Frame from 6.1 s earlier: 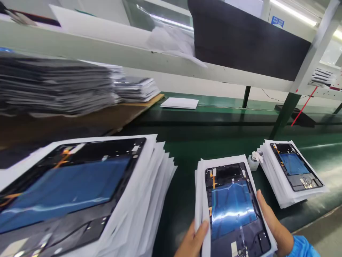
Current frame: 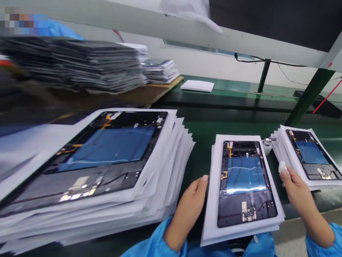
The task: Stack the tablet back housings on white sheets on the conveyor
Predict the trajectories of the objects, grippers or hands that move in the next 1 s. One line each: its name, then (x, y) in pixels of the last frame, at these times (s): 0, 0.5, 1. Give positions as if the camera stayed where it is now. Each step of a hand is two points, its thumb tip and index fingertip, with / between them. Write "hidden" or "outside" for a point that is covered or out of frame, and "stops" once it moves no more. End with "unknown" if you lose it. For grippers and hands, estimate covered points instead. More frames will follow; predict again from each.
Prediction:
black tablet back housing with blue film: (245, 181) (245, 181) (246, 172)
small white wiping cloth: (282, 168) (266, 140) (267, 140)
left hand: (210, 177)/(212, 183) (218, 174)/(217, 187) (222, 165)/(221, 176)
right hand: (283, 172)/(281, 167) (263, 141)/(265, 140) (261, 165)/(258, 162)

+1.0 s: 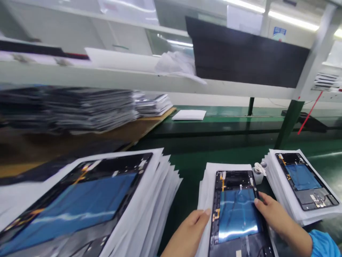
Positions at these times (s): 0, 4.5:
black tablet back housing with blue film: (238, 214) (220, 228)
left hand: (212, 210)/(211, 223) outside
right hand: (256, 200)/(253, 196) (240, 211)/(240, 203)

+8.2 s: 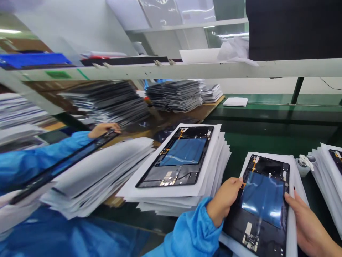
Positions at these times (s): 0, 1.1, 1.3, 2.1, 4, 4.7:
black tablet back housing with blue film: (261, 201) (176, 157) stops
black tablet back housing with blue film: hidden (268, 203) (268, 203) (277, 201) hidden (260, 192)
white foam sheet: (290, 203) (205, 161) stops
white foam sheet: hidden hidden hidden hidden (290, 210) (291, 178)
right hand: (286, 191)/(286, 189) (247, 153)/(248, 150) (294, 178)/(297, 176) (297, 181)/(292, 178) (290, 185)/(277, 187) (285, 181)/(285, 180)

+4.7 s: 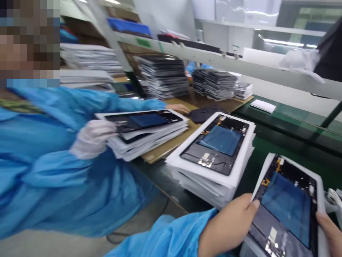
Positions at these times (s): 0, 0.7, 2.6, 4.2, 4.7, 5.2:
black tablet back housing with blue film: (286, 208) (214, 141) stops
black tablet back housing with blue film: hidden (294, 192) (309, 219) hidden (279, 219) (288, 196)
white foam sheet: (320, 207) (238, 154) stops
white foam sheet: hidden hidden outside (292, 224) (304, 241) (260, 165)
left hand: (257, 202)/(257, 213) (184, 137)/(190, 138) unknown

